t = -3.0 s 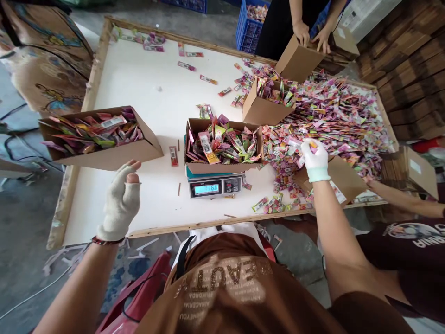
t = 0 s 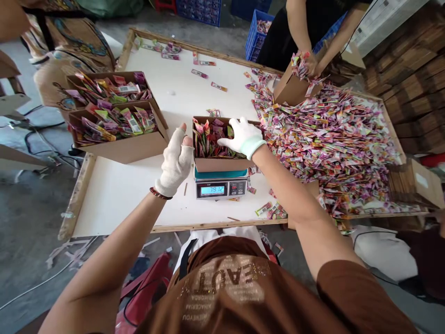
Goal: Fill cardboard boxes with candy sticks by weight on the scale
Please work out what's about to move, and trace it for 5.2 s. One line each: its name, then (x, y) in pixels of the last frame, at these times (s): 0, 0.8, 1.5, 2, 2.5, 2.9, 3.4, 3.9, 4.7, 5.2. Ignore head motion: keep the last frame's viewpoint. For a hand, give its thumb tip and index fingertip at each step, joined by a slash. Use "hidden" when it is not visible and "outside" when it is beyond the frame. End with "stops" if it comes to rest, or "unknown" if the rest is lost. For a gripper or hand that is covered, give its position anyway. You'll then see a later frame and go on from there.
cardboard box of candy sticks: (224, 146) (224, 146) (229, 145) (212, 150) (157, 150) (116, 150) stops
cardboard box of candy sticks: (318, 204) (318, 204) (318, 204) (320, 206) (298, 160) (225, 144) stops
left hand: (191, 140)/(190, 124) (191, 144)/(191, 132) (254, 144)/(247, 127) (212, 171)/(213, 174) unknown
right hand: (218, 141)/(230, 126) (290, 109)/(287, 119) (294, 113)/(293, 109) (305, 197)/(311, 193) (305, 183)/(310, 185) (234, 162)/(234, 160) (250, 149)/(245, 125) (227, 148)/(218, 137) unknown

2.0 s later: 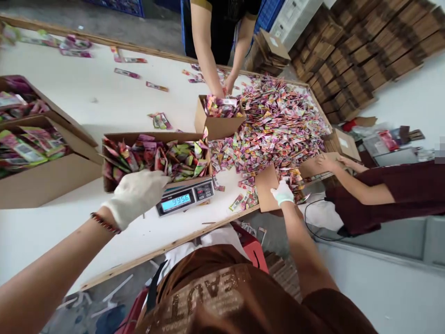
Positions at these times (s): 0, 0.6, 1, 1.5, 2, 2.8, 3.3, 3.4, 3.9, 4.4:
cardboard box of candy sticks: (157, 162) (76, 181) (0, 199) stops
cardboard box of candy sticks: (278, 187) (248, 152) (173, 152) stops
small bunch of pink candy sticks: hidden hidden hidden hidden hidden hidden hidden (219, 131) (182, 146) hidden
right hand: (266, 182)/(270, 177) (259, 172)/(263, 172) (188, 170)/(187, 167) (195, 153)/(180, 129) (175, 156)/(160, 147) unknown

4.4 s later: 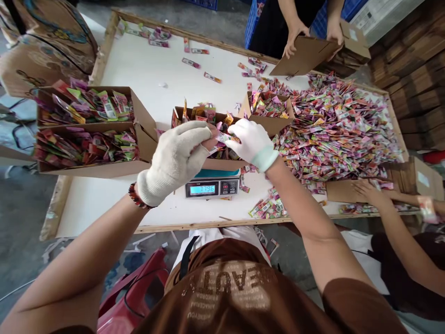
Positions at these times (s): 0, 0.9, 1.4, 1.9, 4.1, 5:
cardboard box of candy sticks: (212, 139) (124, 200) (92, 175) hidden (81, 111) (89, 107)
cardboard box of candy sticks: (269, 109) (263, 114) (244, 120) (216, 134) (212, 131) (212, 131)
left hand: (214, 141)/(217, 142) (120, 231)/(144, 222) (92, 191)/(105, 193) unknown
right hand: (230, 138)/(231, 136) (269, 123)/(270, 122) (251, 139)/(254, 142) (216, 153)/(216, 151) (233, 131)/(231, 118) (316, 184)/(328, 178)

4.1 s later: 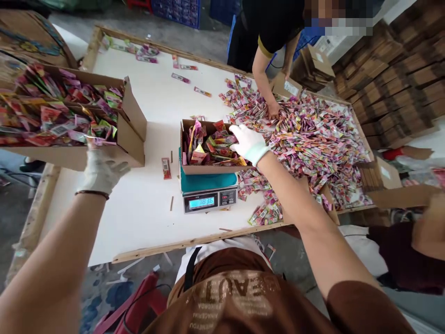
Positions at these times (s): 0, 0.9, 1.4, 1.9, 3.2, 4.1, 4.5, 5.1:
cardboard box of candy sticks: (70, 132) (76, 124) stops
cardboard box of candy sticks: (214, 147) (214, 147) (219, 146) (215, 146) hidden (75, 168) stops
cardboard box of candy sticks: (316, 199) (316, 199) (316, 199) (316, 199) (282, 160) (214, 160) stops
left hand: (102, 144)/(122, 154) (196, 157)/(201, 151) (231, 169)/(225, 160) (224, 169)/(221, 165) unknown
right hand: (233, 145)/(231, 133) (309, 187)/(318, 181) (277, 196)/(275, 190) unknown

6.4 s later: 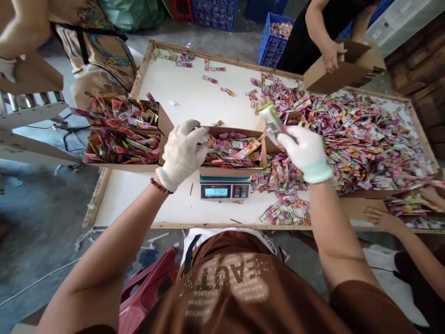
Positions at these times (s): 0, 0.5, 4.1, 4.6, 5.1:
left hand: (206, 144)/(208, 135) (203, 159)/(203, 153) (192, 228)/(190, 220) (190, 239)/(189, 233) (192, 239)/(191, 235)
right hand: (280, 137)/(276, 140) (315, 162)/(318, 152) (248, 145)/(236, 145) (259, 195)/(263, 191) (249, 178)/(251, 173)

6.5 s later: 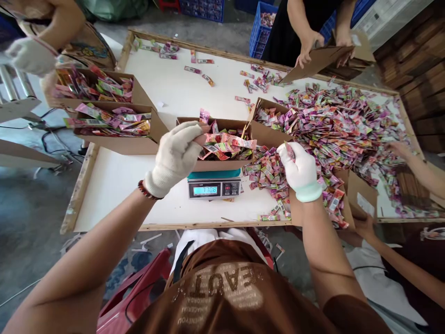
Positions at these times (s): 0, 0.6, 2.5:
cardboard box of candy sticks: (217, 144) (217, 144) (116, 123)
cardboard box of candy sticks: (271, 122) (271, 122) (215, 139)
few wrapped candy sticks: (286, 150) (259, 130) hidden
left hand: (202, 138)/(210, 138) (203, 126)/(211, 128) (130, 139)/(128, 137)
right hand: (282, 149)/(278, 151) (251, 128)/(249, 132) (225, 161)/(226, 157)

